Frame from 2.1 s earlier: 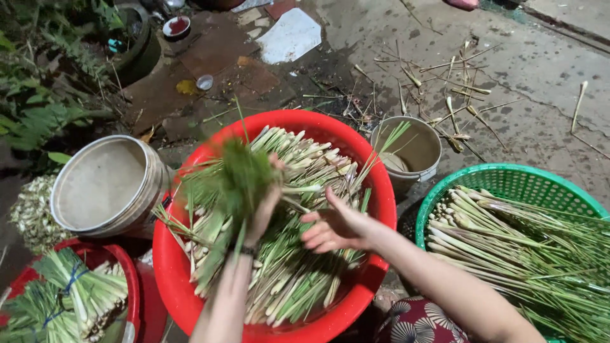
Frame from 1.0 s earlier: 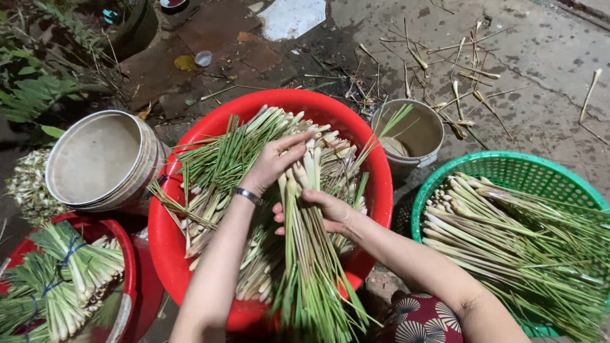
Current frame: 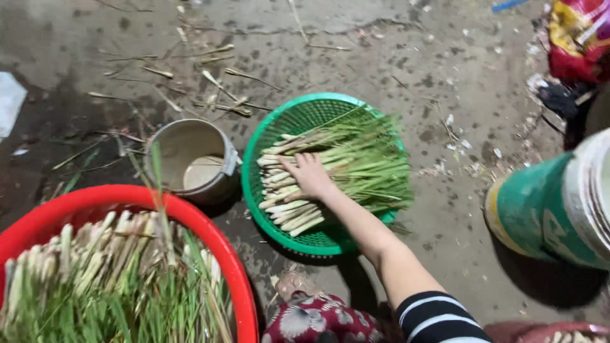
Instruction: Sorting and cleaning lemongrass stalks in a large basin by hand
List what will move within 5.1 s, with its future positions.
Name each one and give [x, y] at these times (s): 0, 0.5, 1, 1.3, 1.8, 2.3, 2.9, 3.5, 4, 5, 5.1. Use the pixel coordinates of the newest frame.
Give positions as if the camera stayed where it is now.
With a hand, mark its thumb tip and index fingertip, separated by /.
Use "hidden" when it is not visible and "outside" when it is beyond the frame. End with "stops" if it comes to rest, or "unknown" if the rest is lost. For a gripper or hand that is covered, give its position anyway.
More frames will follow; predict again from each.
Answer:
bunch of lemongrass stalks: hidden hidden hidden hidden hidden hidden hidden hidden [185, 301] [177, 323] [186, 303]
lemongrass stalk with fanned leaves: hidden hidden [191, 190] [216, 169] [186, 121] hidden hidden hidden hidden hidden hidden
right hand: [289, 202]/[279, 156] [307, 156]/[314, 152] [211, 206]/[201, 202] [207, 205]/[206, 202] [172, 125]/[165, 123] [228, 316]/[231, 312] outside outside [184, 313]/[178, 319] outside/[176, 342] [180, 323]/[181, 320]

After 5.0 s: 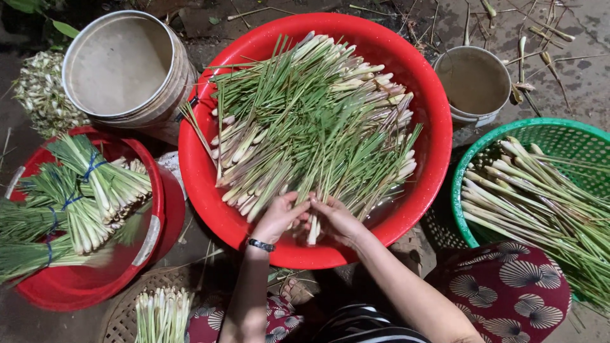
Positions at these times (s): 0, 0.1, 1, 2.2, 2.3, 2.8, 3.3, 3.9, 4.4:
bunch of lemongrass stalks: [322, 186] [337, 179] [333, 195] [335, 177] [336, 182] [352, 180] [367, 154] [320, 156] [396, 153]
left hand: [307, 201]/[305, 195] [300, 194]/[301, 188] [292, 208]/[286, 207] [285, 212]/[265, 187] [289, 211]/[276, 190] [218, 156]/[195, 160] [194, 135]/[187, 136] [221, 175]/[205, 151] [278, 213]/[246, 172]
right hand: [312, 196]/[310, 197] [324, 187]/[323, 186] [308, 206]/[301, 203] [316, 194]/[310, 195] [317, 194]/[314, 196] [326, 189]/[317, 191] [330, 176]/[322, 177] [288, 196]/[281, 181] [362, 159]/[357, 156]

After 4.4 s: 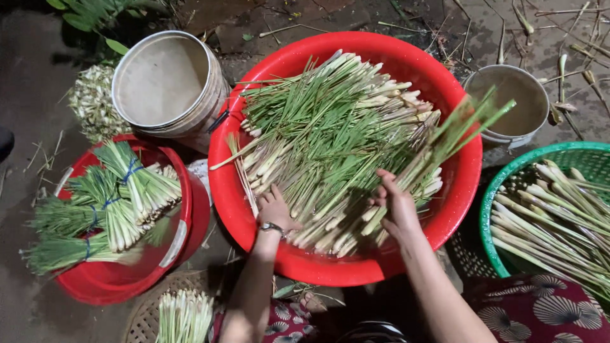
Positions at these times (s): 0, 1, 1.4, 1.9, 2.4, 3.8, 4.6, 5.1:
bunch of lemongrass stalks: [419, 170] [322, 184] [271, 157] [425, 183] [453, 176] [445, 164] [454, 164] [465, 168]
small handful of lemongrass stalks: hidden [249, 177] [212, 172] hidden hidden hidden hidden hidden
handful of lemongrass stalks: hidden hidden hidden hidden hidden hidden [296, 157] [246, 101]
left hand: [301, 224]/[272, 184] [218, 206]/[225, 189] [217, 222]/[208, 188] [261, 216]/[254, 203] [277, 189]/[278, 179] [298, 197]/[287, 176] [262, 189]/[262, 175] [217, 174]/[215, 159]
right hand: [385, 174]/[379, 171] [302, 197]/[296, 191] [232, 182]/[235, 159] [385, 195]/[385, 194] [409, 178]/[409, 165] [397, 177]/[393, 169] [403, 175]/[398, 165] [414, 177]/[408, 164]

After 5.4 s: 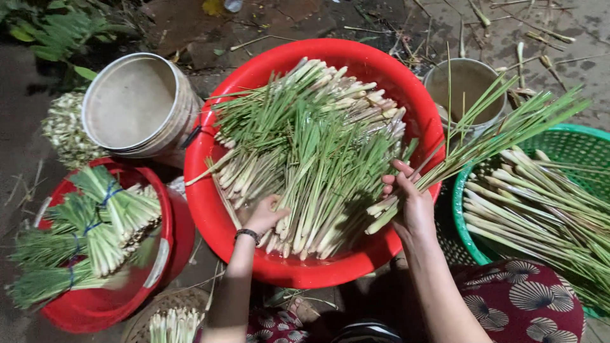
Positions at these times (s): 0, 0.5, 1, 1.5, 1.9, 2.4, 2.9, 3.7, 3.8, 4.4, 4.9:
bunch of lemongrass stalks: [453, 164] [402, 166] [388, 171] [386, 174] [390, 176] [365, 184] [377, 169] [378, 168] [370, 169] [399, 171] [402, 172]
left hand: [285, 207]/[279, 198] [290, 206]/[269, 188] [291, 208]/[283, 204] [271, 205]/[268, 200] [269, 207]/[267, 203] [292, 214]/[298, 212] [301, 219]/[295, 209] [279, 210]/[282, 193] [287, 211]/[288, 197] [279, 211]/[273, 207] [266, 203]/[267, 198]
right hand: [402, 173]/[399, 163] [371, 182]/[367, 176] [356, 192]/[353, 188] [356, 194]/[351, 189] [356, 194]/[352, 190] [331, 205]/[328, 202] [344, 189]/[337, 189] [346, 193]/[342, 191] [337, 198]/[335, 194] [365, 192]/[366, 181] [366, 189]/[366, 180]

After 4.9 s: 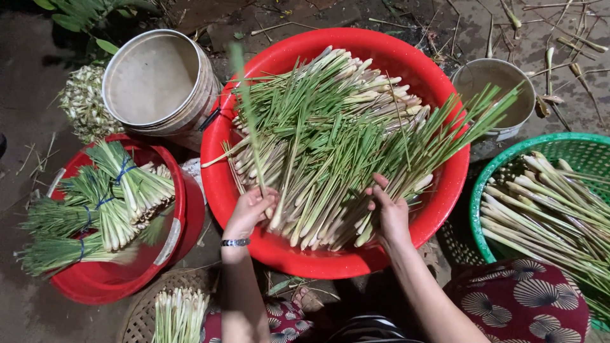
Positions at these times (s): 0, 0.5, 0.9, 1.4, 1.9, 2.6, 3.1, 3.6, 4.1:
bunch of lemongrass stalks: [415, 171] [405, 170] [408, 171] [423, 170] [427, 168] [423, 169] [412, 167] [358, 177] [356, 169]
single lemongrass stalk: [254, 138] [290, 166] hidden hidden hidden hidden hidden hidden hidden
few thin lemongrass stalks: hidden hidden hidden hidden hidden hidden [252, 166] [281, 156] [329, 167]
left hand: [274, 195]/[274, 190] [305, 210]/[298, 198] [314, 226]/[312, 212] [291, 205]/[283, 202] [273, 202]/[269, 193] [268, 204]/[269, 201] [215, 189]/[219, 189] [287, 219]/[285, 207] [312, 235]/[314, 220]
right hand: [377, 187]/[377, 177] [371, 189]/[370, 179] [374, 189]/[374, 180] [381, 186]/[382, 177] [384, 184]/[384, 175] [382, 184]/[382, 173] [370, 186]/[366, 177] [322, 206]/[321, 195] [328, 211]/[327, 206]

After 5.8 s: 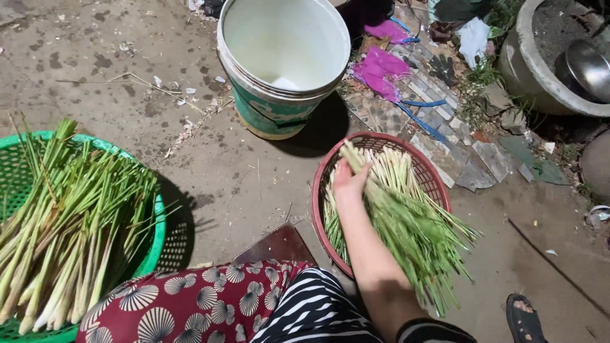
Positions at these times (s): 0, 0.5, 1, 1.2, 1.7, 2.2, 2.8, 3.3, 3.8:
bunch of lemongrass stalks: [396, 214] [393, 184] hidden hidden hidden hidden hidden hidden hidden
right hand: [379, 160]/[355, 159] [348, 190]/[368, 170] [64, 294]/[9, 281] outside outside outside outside outside outside

